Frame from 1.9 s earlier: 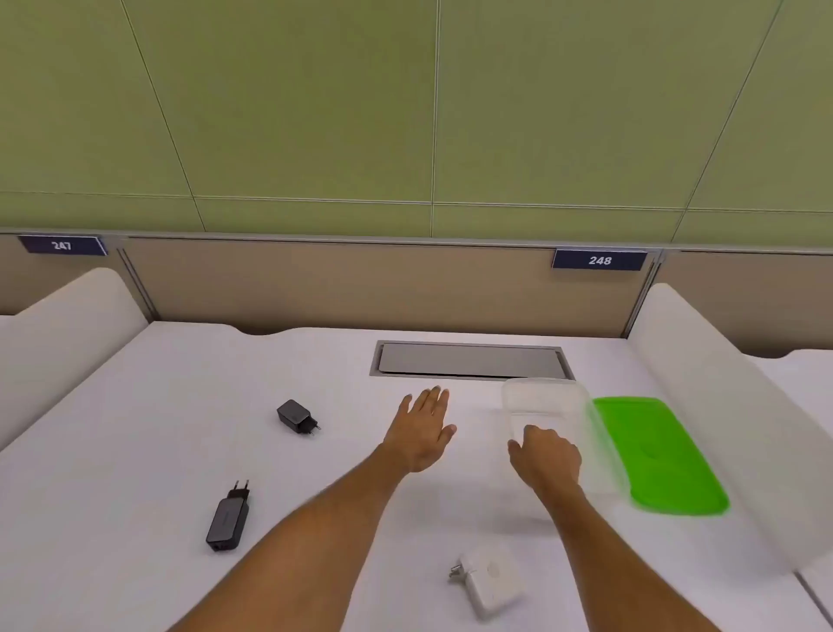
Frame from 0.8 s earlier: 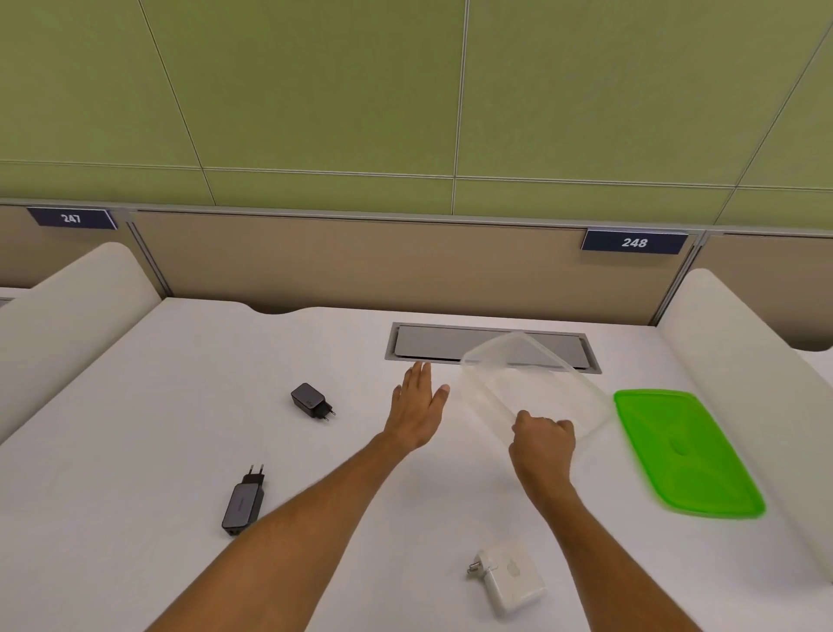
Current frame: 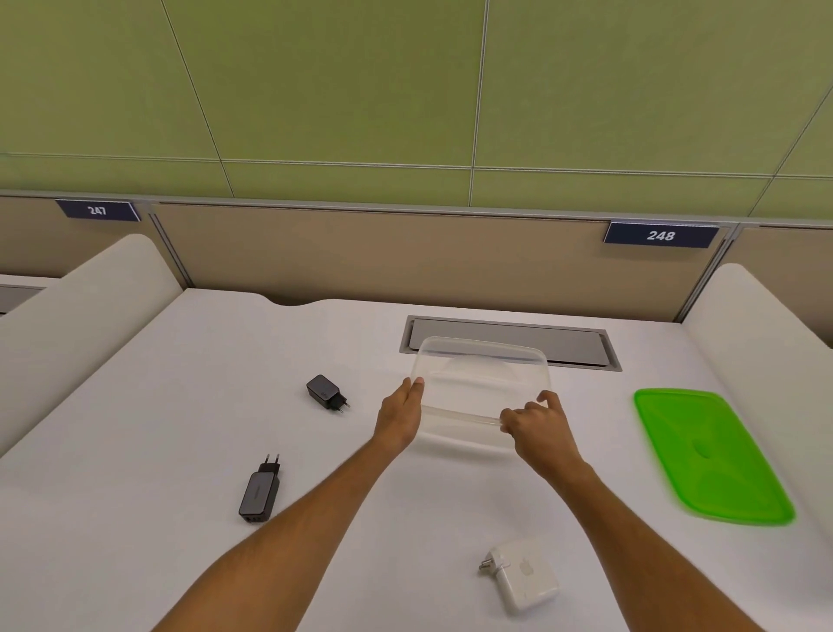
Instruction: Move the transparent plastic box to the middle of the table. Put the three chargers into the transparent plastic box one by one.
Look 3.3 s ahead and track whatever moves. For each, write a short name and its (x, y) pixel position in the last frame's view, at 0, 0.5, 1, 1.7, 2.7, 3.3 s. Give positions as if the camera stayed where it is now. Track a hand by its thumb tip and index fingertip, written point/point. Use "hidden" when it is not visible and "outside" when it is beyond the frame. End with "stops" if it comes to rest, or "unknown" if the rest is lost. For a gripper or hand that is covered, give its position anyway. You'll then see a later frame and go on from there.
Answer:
white square charger: (523, 573) (523, 573) (523, 573) (523, 573) (478, 486) (450, 393)
left hand: (417, 380)/(408, 380) (419, 401)/(409, 398) (414, 418)/(400, 405) (386, 490)/(373, 456) stops
right hand: (522, 437)/(515, 435) (525, 444)/(521, 444) (509, 445)/(515, 427) (507, 578)/(499, 506) (486, 521)/(464, 458) (453, 418)/(451, 375)

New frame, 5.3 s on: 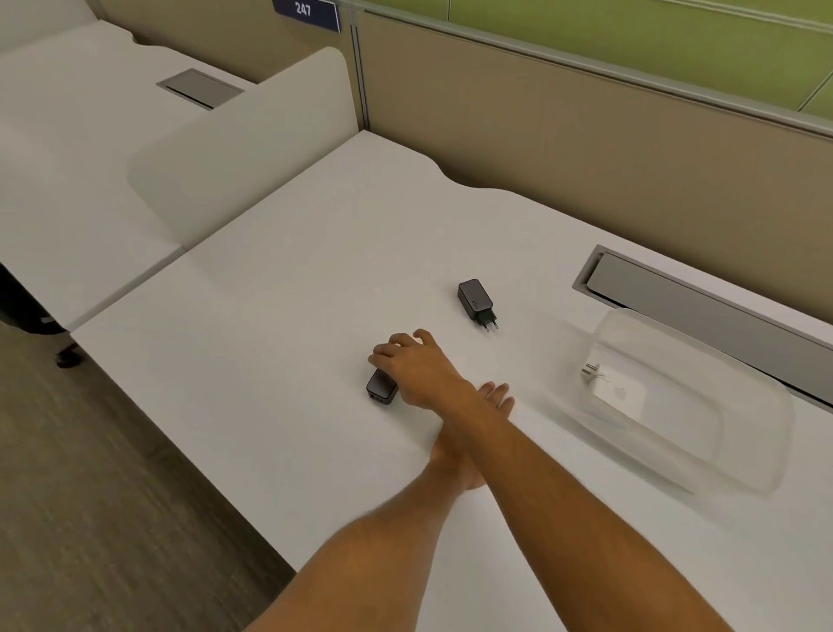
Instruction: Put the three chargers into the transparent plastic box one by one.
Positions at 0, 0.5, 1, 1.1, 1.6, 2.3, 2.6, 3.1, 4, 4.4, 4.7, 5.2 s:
long dark grey charger: (384, 383) (385, 383) (452, 330) (492, 320) (665, 336) (667, 375) (664, 376) (675, 382) stops
right hand: (405, 370)/(375, 355) (406, 372)/(388, 366) (470, 343)/(462, 317) (514, 335)/(511, 307) (683, 359)/(688, 333) (689, 387)/(687, 373) (690, 383)/(686, 379) (689, 329)/(678, 334) (507, 303)/(520, 303) (479, 305)/(498, 298) (487, 307)/(497, 306) (485, 316)/(497, 305)

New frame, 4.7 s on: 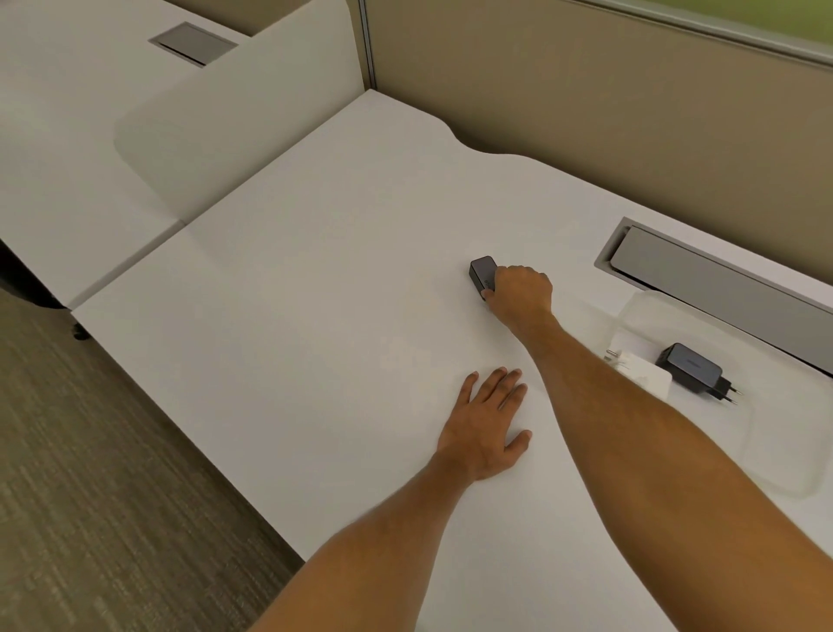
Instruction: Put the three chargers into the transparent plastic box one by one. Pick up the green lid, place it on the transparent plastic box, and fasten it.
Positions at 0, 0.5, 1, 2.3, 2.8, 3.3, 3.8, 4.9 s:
short dark grey charger: (484, 275) (482, 283) (503, 289) (703, 412) (690, 415) (700, 422) stops
left hand: (526, 427)/(517, 381) (527, 429)/(518, 382) (528, 427)/(519, 379) (527, 428)/(521, 382) (526, 429)/(522, 382) (527, 432)/(522, 386) (531, 436)/(523, 386) (562, 389)/(556, 350)
right hand: (493, 289)/(505, 288) (491, 299)/(504, 287) (523, 302)/(526, 286) (727, 441)/(736, 406) (706, 431)/(727, 409) outside outside outside

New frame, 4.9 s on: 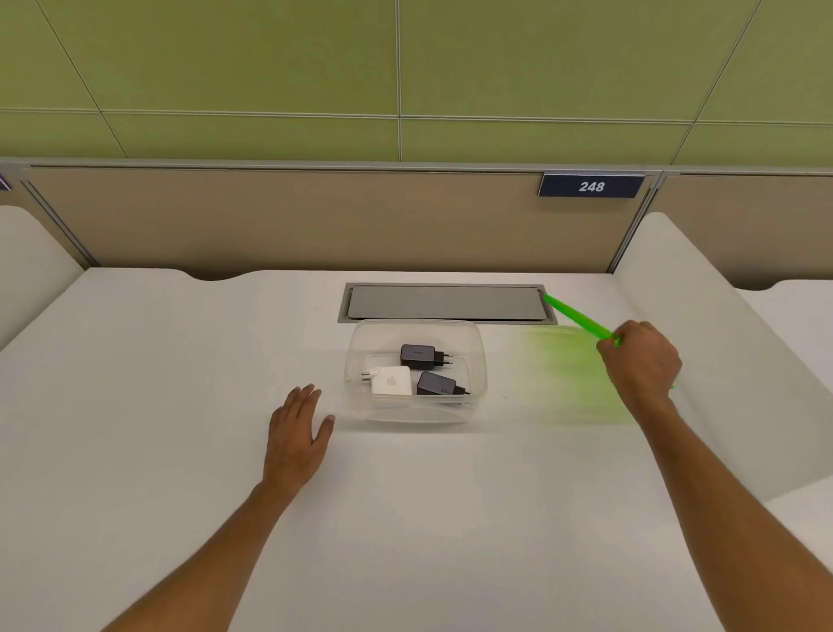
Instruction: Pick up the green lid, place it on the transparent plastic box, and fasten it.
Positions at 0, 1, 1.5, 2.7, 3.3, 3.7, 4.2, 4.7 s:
green plastic lid: (582, 319) (409, 310) (410, 326) (412, 356) stops
left hand: (328, 416)/(316, 392) (341, 332)/(335, 314) (343, 352)/(351, 346) (350, 377)/(350, 382) (352, 376)/(356, 381) (355, 377)/(354, 396) (341, 366)/(343, 375) (357, 319)/(363, 323)
right hand: (612, 345)/(620, 343) (471, 252)/(475, 251) (464, 300)/(473, 285) (474, 330)/(485, 351) (476, 327)/(487, 355) (481, 344)/(489, 372) (482, 343)/(490, 361) (469, 307)/(465, 328)

